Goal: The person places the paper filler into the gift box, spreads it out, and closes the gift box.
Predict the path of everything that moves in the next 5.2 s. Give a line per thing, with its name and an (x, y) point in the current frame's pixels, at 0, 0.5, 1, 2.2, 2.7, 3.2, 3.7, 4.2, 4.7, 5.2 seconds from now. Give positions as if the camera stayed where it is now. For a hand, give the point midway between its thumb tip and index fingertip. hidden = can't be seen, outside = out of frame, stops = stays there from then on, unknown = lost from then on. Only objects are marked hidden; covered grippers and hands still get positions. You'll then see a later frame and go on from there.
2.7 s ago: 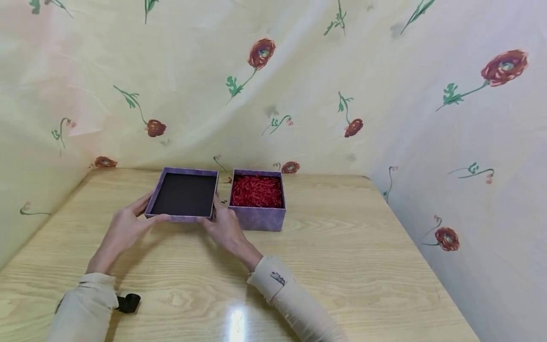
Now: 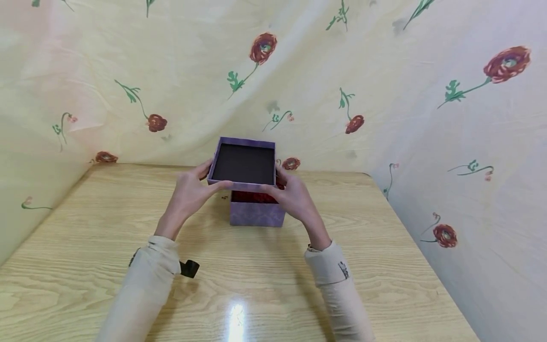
purple gift box lid with ribbon: (244, 164) (255, 166) (259, 166) (261, 155) (262, 151) (263, 149) (265, 151) (264, 161) (262, 169) (260, 176)
left hand: (232, 169) (241, 169) (247, 172) (245, 164) (247, 160) (249, 159) (243, 153) (243, 157) (244, 170) (244, 180)
right hand: (275, 174) (285, 175) (290, 176) (293, 153) (295, 150) (299, 147) (303, 151) (298, 161) (295, 175) (293, 185)

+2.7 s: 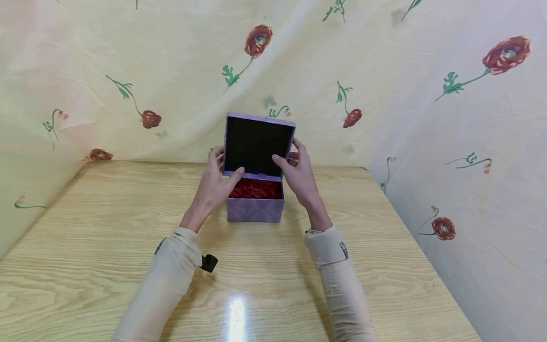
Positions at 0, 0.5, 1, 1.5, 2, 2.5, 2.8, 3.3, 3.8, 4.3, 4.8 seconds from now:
purple gift box lid with ribbon: (258, 147) (259, 145) (261, 147) (260, 157) (258, 165) (257, 172) (257, 175) (257, 176) (256, 178) stops
left hand: (243, 157) (245, 155) (238, 149) (239, 153) (240, 166) (240, 177) (241, 181) (241, 183) (242, 185) (242, 188) (242, 190)
right hand: (292, 146) (296, 143) (300, 146) (295, 157) (292, 171) (290, 181) (289, 186) (288, 186) (288, 188) (288, 191) (287, 194)

